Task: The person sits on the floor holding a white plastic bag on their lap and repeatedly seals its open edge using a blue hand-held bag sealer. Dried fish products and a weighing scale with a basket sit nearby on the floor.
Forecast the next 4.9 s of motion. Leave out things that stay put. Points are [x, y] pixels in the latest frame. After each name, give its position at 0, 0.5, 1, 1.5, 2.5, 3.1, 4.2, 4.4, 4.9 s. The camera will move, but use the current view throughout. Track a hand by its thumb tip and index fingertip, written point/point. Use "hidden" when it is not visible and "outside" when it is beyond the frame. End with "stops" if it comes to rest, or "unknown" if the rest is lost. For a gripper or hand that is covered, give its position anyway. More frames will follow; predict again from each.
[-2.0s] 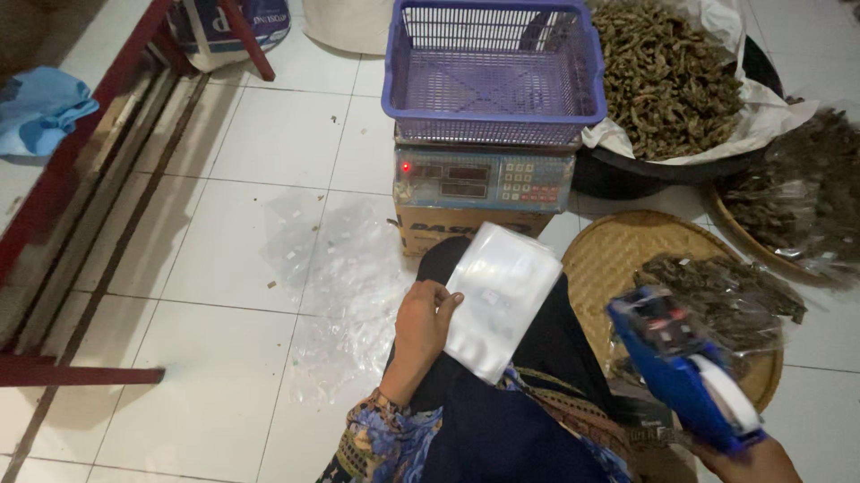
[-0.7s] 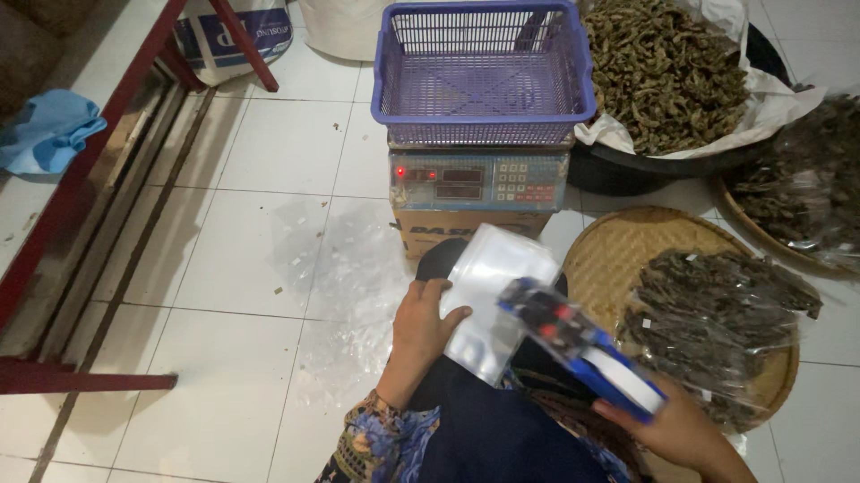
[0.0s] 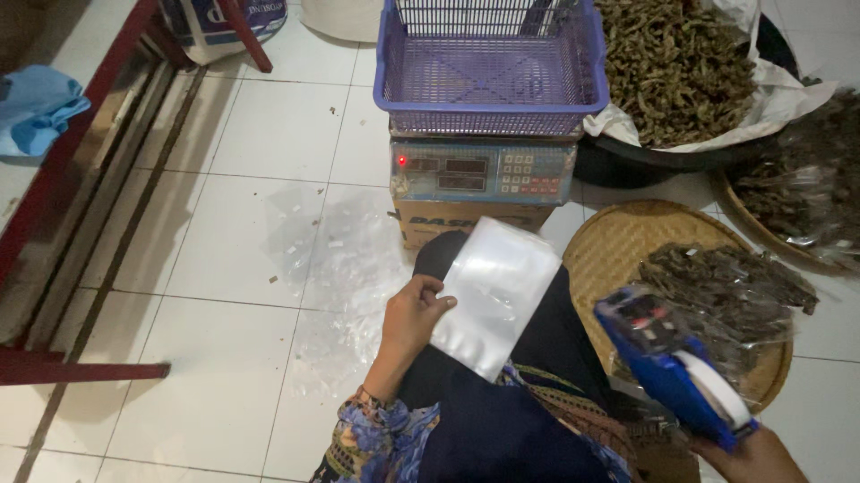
blue hand-held label gun: [669, 362] [689, 343] [670, 326] [568, 334] [705, 341] [548, 322] [773, 346] [737, 350] [548, 322]
clear plastic bag: [494, 297] [423, 289] [351, 260] hidden hidden hidden hidden hidden hidden
clear plastic bag: hidden hidden hidden hidden [495, 294] [495, 294] [375, 298] hidden hidden
left hand: [452, 302]/[437, 291] [379, 290]/[378, 272] [454, 305]/[435, 278] [461, 304]/[439, 288] [352, 298]/[325, 288] [466, 299]/[447, 283] [361, 290]/[337, 276] [407, 296]/[385, 275] [466, 303]/[444, 283]
right hand: [674, 430]/[687, 389] [662, 408]/[672, 383] [635, 392]/[634, 371] [587, 391]/[596, 350] [671, 396]/[685, 376] [583, 374]/[596, 340] [713, 399]/[734, 383] [683, 404]/[703, 380] [591, 378]/[607, 334]

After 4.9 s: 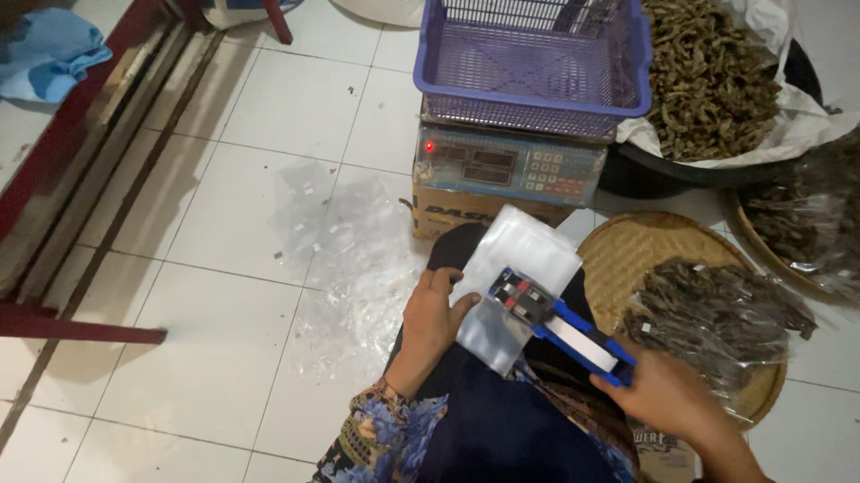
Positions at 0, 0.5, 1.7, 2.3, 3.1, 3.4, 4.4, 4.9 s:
blue hand-held label gun: [556, 323] [700, 366] [710, 334] [696, 342] [684, 352] [622, 339] [692, 360] [640, 346]
clear plastic bag: hidden hidden [508, 290] [508, 290] [508, 290] [508, 290] [415, 265] [371, 257]
left hand: [478, 297]/[458, 276] [467, 290]/[456, 292] [475, 296]/[457, 269] [475, 295]/[457, 268] [473, 294]/[453, 278] [471, 290]/[454, 286] [376, 273]/[378, 274] [469, 294]/[452, 268]
right hand: [596, 382]/[614, 341] [689, 426]/[712, 385] [659, 390]/[658, 374] [651, 392]/[661, 363] [639, 393]/[649, 377] [619, 394]/[627, 376] [670, 416]/[700, 376] [624, 398]/[638, 377]

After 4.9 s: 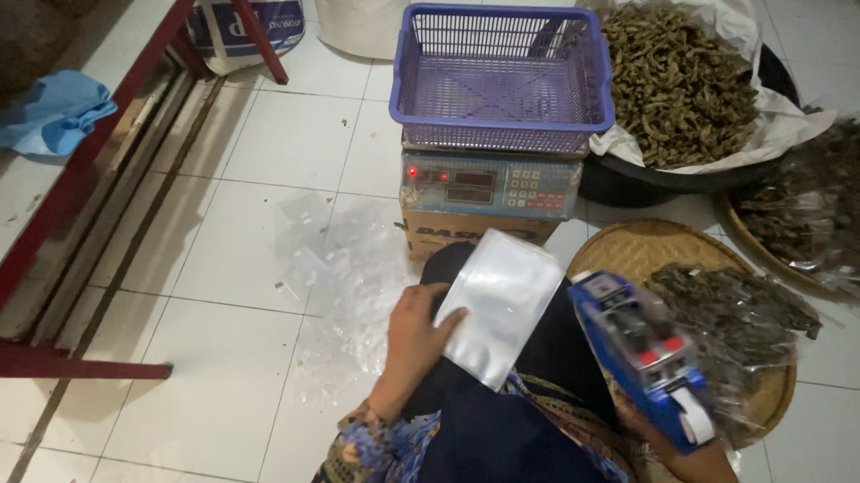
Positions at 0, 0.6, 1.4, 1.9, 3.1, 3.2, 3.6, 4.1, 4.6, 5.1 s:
blue hand-held label gun: [638, 356] [574, 348] [688, 360] [567, 346] [696, 357] [696, 358] [720, 355] [680, 347] [560, 337] [636, 343]
clear plastic bag: hidden hidden [497, 307] [497, 307] [496, 307] [495, 307] [393, 290] [362, 285] hidden hidden
left hand: [461, 313]/[443, 288] [469, 313]/[448, 301] [371, 306]/[349, 292] [470, 309]/[448, 290] [446, 299]/[443, 301] [444, 299]/[442, 298] [355, 301]/[360, 296] [462, 310]/[444, 292] [464, 308]/[450, 299] [461, 305]/[452, 303]
right hand: [626, 411]/[640, 387] [622, 405]/[634, 371] [654, 414]/[680, 389] [593, 401]/[613, 371] [669, 411]/[689, 389] [666, 410]/[686, 390] [676, 407]/[685, 390] [642, 402]/[642, 384] [587, 391]/[596, 358] [670, 407]/[686, 391]

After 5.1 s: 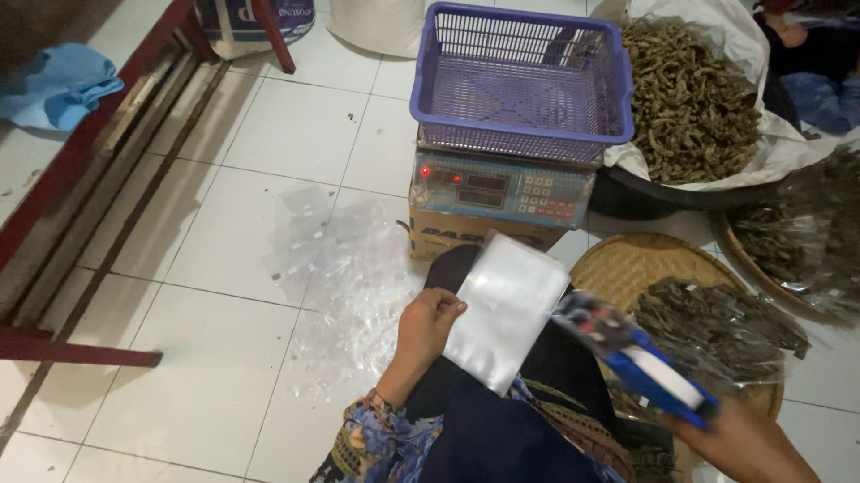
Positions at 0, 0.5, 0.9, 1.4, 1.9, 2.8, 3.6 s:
blue hand-held label gun: [632, 354] [685, 372] [699, 362] [689, 355] [561, 347] [708, 375] [543, 339]
clear plastic bag: [504, 313] [428, 301] [372, 288] hidden hidden hidden hidden
clear plastic bag: hidden [503, 313] [503, 313] [503, 313] [503, 313] [431, 292] [365, 288]
left hand: [463, 308]/[454, 304] [385, 298]/[394, 292] [368, 299]/[347, 284] [476, 315]/[452, 295] [474, 315]/[452, 301] [391, 294]/[391, 289] [472, 313]/[452, 297]
right hand: [663, 419]/[678, 404] [666, 428]/[690, 388] [670, 419]/[684, 398] [650, 406]/[656, 390] [587, 398]/[603, 355] [678, 427]/[698, 402] [591, 396]/[605, 352]

